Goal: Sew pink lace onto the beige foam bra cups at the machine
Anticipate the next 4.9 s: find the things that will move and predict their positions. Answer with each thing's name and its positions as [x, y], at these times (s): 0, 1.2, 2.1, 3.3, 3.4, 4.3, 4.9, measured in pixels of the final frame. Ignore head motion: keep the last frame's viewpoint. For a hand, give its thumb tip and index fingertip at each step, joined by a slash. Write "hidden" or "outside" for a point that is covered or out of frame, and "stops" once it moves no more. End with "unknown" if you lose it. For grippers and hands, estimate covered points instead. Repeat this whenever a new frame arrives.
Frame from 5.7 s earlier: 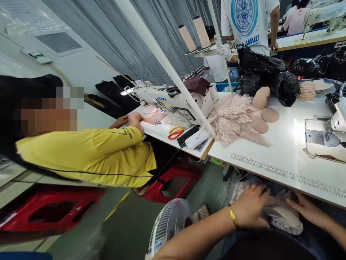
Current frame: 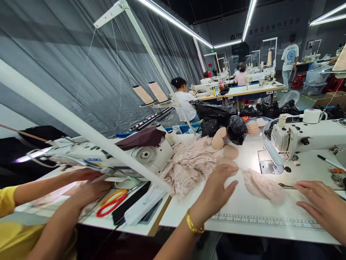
pink lace piece: [262, 186] [264, 210] [263, 194] [251, 168] [252, 169] [257, 168] [257, 166]
beige foam bra cup: [227, 163] [227, 163] [231, 167] [258, 172] [259, 172] [265, 169] [266, 168]
left hand: [232, 180]/[237, 168] [258, 184]/[261, 185] [237, 150]/[236, 151] [253, 187]/[253, 189] [261, 194]/[259, 192] [271, 181]/[265, 184] [271, 180]/[266, 183]

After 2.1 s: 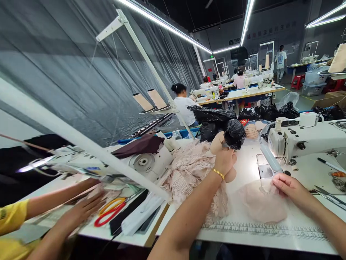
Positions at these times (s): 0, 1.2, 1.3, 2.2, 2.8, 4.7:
pink lace piece: [262, 201] [250, 174] [251, 175] [257, 172] [257, 171] [253, 161]
beige foam bra cup: [229, 173] [255, 179] [256, 178] [263, 174] [264, 173] [261, 165]
left hand: [235, 154]/[235, 156] [252, 194]/[251, 196] [260, 201]/[258, 199] [270, 187]/[265, 190] [271, 186]/[266, 189] [261, 169]/[266, 169]
right hand: [273, 179]/[275, 190] [278, 190]/[269, 192] [277, 187]/[269, 191] [287, 190]/[275, 187] [288, 189]/[275, 186] [282, 181]/[277, 180]

